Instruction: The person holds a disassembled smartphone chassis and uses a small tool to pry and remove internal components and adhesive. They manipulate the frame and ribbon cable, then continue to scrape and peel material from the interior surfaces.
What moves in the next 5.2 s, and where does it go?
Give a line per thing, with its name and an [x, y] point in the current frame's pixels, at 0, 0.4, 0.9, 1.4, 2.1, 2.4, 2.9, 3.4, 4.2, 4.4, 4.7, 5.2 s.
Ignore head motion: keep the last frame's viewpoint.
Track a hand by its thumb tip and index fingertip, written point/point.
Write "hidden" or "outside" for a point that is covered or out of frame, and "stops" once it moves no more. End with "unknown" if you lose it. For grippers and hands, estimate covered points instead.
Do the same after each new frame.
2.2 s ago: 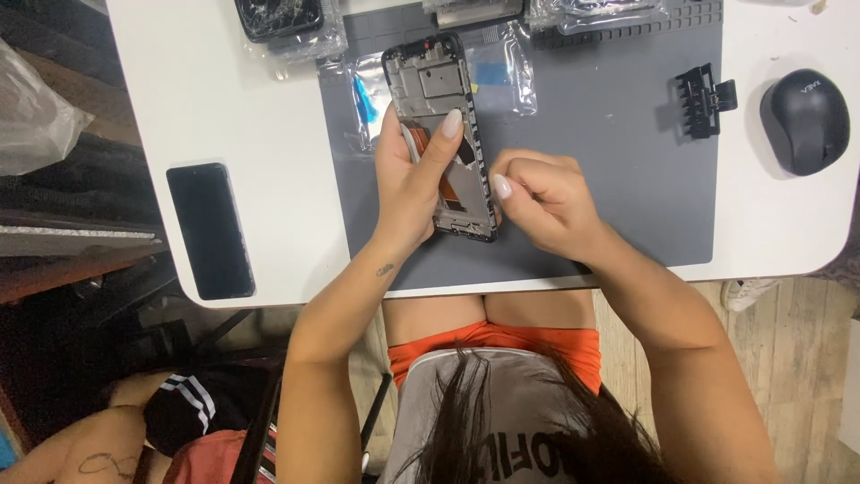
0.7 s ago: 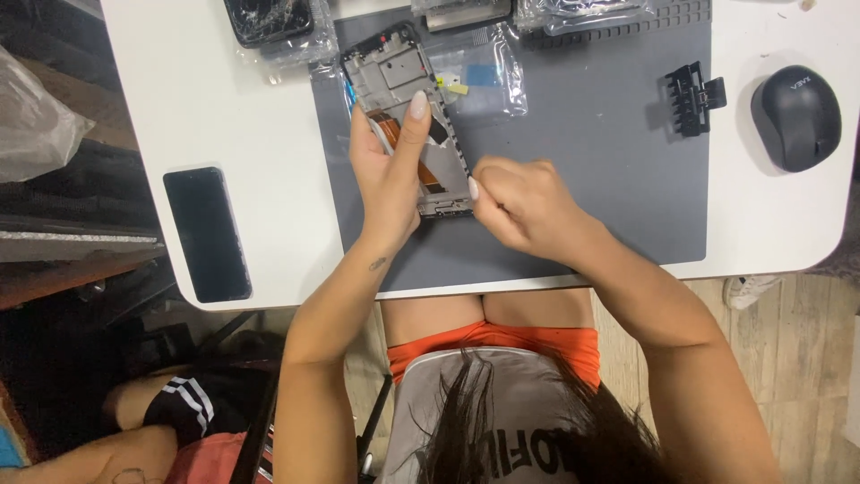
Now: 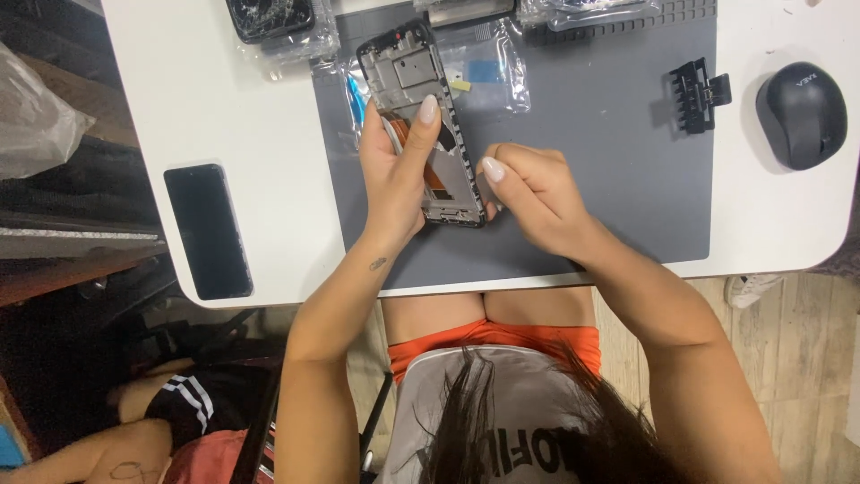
smartphone chassis with orange ribbon cable: [423, 126] [464, 157] [469, 165] [490, 187] [489, 179] [489, 181] [494, 185] stops
small thin metal pry tool: [480, 168] [529, 142] [542, 146] [555, 149] [540, 192] [549, 177] [557, 179] [553, 169] [561, 183] [555, 186] [553, 182] [554, 169]
left hand: [428, 105]/[418, 82] [481, 136]/[471, 103] [481, 139]/[485, 116] [512, 190]/[511, 143] [505, 183]/[497, 133] [509, 187]/[501, 135] [510, 192]/[502, 142] [512, 187]/[502, 137] [505, 188]/[491, 143] [510, 190]/[492, 145] [511, 191]/[492, 146] [515, 190]/[486, 150]
right hand: [489, 162]/[495, 208] [547, 114]/[527, 164] [467, 228]/[502, 235] [576, 128]/[559, 174] [538, 164]/[559, 217] [554, 146]/[560, 205] [569, 146]/[569, 200] [568, 139]/[563, 188] [584, 156]/[567, 207] [578, 160]/[563, 206] [574, 157]/[563, 201] [581, 149]/[563, 189]

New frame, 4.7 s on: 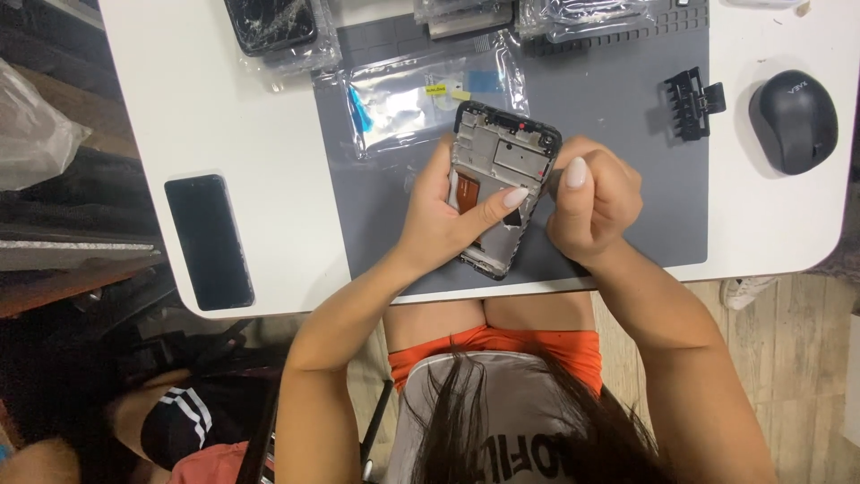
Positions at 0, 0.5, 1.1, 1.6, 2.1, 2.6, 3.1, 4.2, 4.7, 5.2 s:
smartphone chassis with orange ribbon cable: [497, 187] [499, 185] [508, 190] [508, 190] [508, 190] [505, 187] [500, 197] [510, 183] [508, 180] [497, 167]
small thin metal pry tool: [555, 184] [556, 172] [574, 164] [576, 159] [577, 163] [570, 162] [627, 171] [579, 179] [576, 182] [550, 164]
left hand: [515, 193]/[495, 150] [518, 193]/[488, 154] [525, 198]/[500, 155] [528, 197]/[502, 157] [525, 201]/[499, 158] [524, 198]/[499, 152] [513, 193]/[511, 152] [521, 200]/[472, 181] [523, 195]/[471, 171] [533, 209]/[453, 80]
right hand: [576, 159]/[565, 204] [583, 151]/[565, 192] [605, 142]/[579, 185] [608, 143]/[576, 184] [607, 144]/[576, 190] [595, 142]/[563, 190] [674, 169]/[630, 155] [615, 158]/[578, 192] [611, 158]/[577, 193] [573, 141]/[552, 170]

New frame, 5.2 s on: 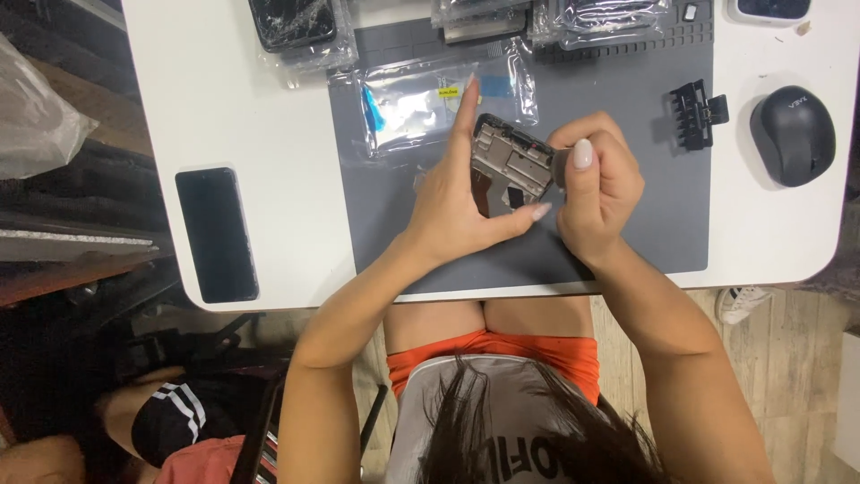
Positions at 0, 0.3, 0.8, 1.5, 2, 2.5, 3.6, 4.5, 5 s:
smartphone chassis with orange ribbon cable: [509, 168] [490, 171] [472, 181] [453, 185] [451, 189] [448, 185] [446, 184] [483, 209] [480, 209]
small thin metal pry tool: [562, 167] [547, 190] [534, 204] [518, 211] [530, 180] hidden hidden hidden [555, 164]
left hand: [543, 210]/[470, 83] [522, 212]/[475, 86] [498, 207]/[485, 108] [522, 212]/[497, 121] [515, 212]/[511, 143] [509, 196]/[513, 127] [507, 190]/[497, 120] [542, 235]/[537, 168] [545, 233]/[531, 170]
right hand: [585, 144]/[562, 173] [565, 174]/[554, 202] [538, 184]/[557, 209] [519, 196]/[559, 220] [534, 156]/[560, 192] [527, 152]/[553, 197] [520, 157]/[550, 201] [557, 114]/[569, 159] [561, 136]/[578, 179]

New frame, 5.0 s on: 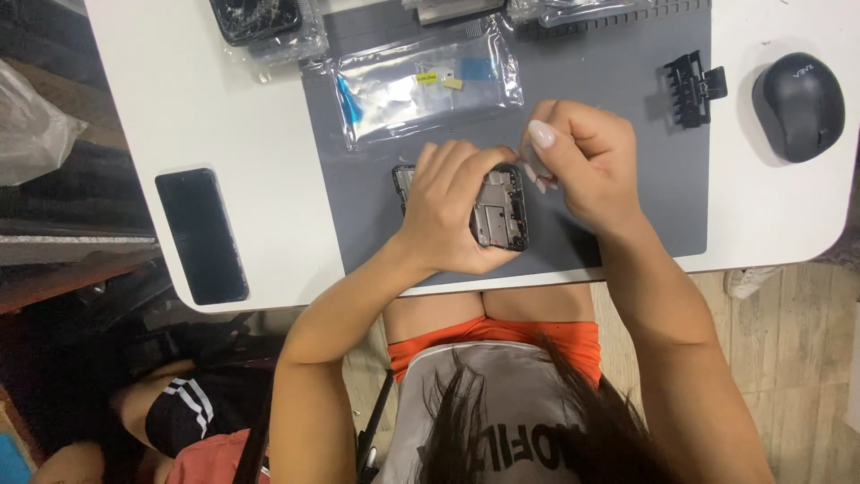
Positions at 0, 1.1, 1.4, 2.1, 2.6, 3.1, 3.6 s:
smartphone chassis with orange ribbon cable: [460, 204] [459, 180] [451, 161] [421, 145] [440, 137] [448, 145] [395, 114]
small thin metal pry tool: [532, 156] [571, 123] [553, 121] [488, 154] [480, 159] [484, 157] [479, 162]
left hand: [528, 226]/[510, 161] [542, 221]/[476, 125] [525, 209]/[458, 99] [391, 91]/[390, 105] [386, 95]/[404, 102] [440, 149]/[450, 92] [420, 104]/[368, 109]
right hand: [536, 125]/[558, 170] [584, 84]/[578, 135] [560, 85]/[565, 135] [484, 134]/[495, 167] [476, 140]/[499, 172] [483, 136]/[464, 148] [468, 140]/[462, 169]

